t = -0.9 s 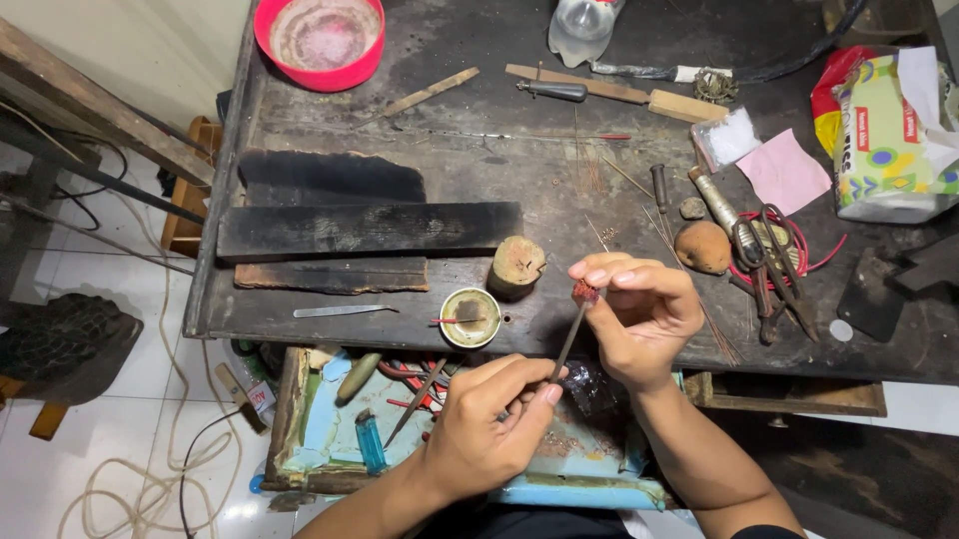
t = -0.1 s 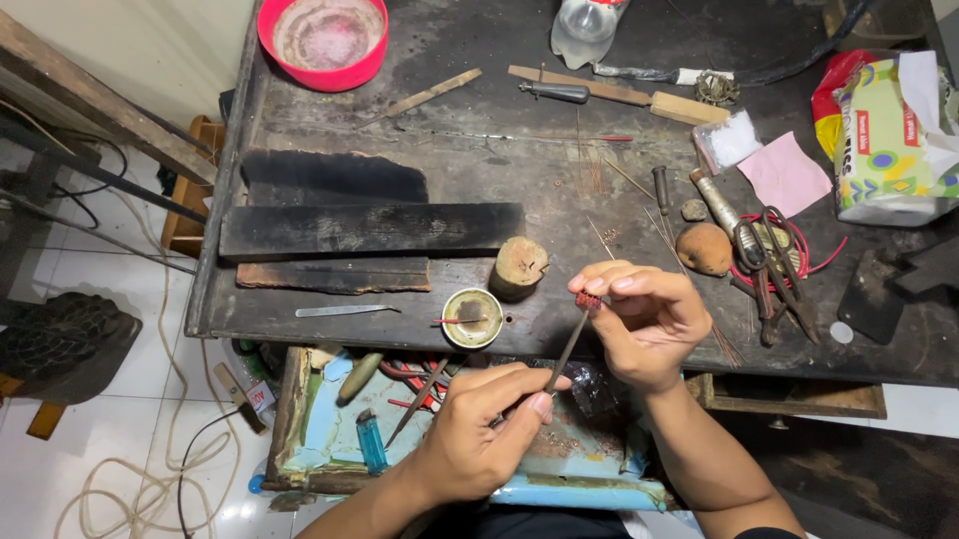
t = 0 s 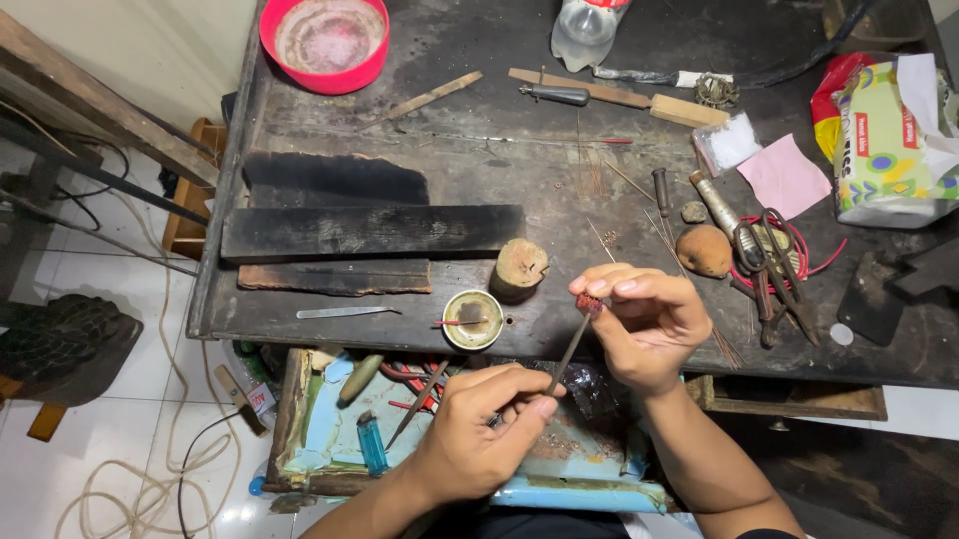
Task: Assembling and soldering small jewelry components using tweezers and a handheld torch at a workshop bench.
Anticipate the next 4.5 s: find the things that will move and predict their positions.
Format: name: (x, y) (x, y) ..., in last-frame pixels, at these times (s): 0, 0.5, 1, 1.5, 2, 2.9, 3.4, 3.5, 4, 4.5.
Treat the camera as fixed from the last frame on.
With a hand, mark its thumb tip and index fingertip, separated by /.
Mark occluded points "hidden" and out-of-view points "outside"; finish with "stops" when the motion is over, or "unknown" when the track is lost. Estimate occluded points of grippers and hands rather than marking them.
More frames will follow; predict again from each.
small reddish copper ornament: (587, 302) (587, 296) (595, 288) (593, 284) (588, 282) (535, 297) (505, 294) (489, 283) (440, 265) (418, 253)
thin metal needle file: (566, 356) (578, 424) hidden hidden hidden (505, 460) stops
left hand: (550, 402)/(559, 395) (554, 452)/(549, 440) (499, 439)/(498, 437) (557, 347)/(558, 326) (578, 385)/(570, 377) (483, 352)/(506, 285) (471, 330)/(487, 275) (474, 310)/(479, 271) (442, 275)/(438, 249) (419, 266)/(417, 235)
right hand: (590, 304)/(621, 294) (587, 295)/(631, 283) (595, 290)/(617, 289) (593, 285)/(630, 276) (588, 282)/(621, 274) (530, 312)/(563, 272) (556, 294)/(593, 253) (611, 257)/(639, 244) (622, 294)/(621, 287) (650, 264)/(652, 254)

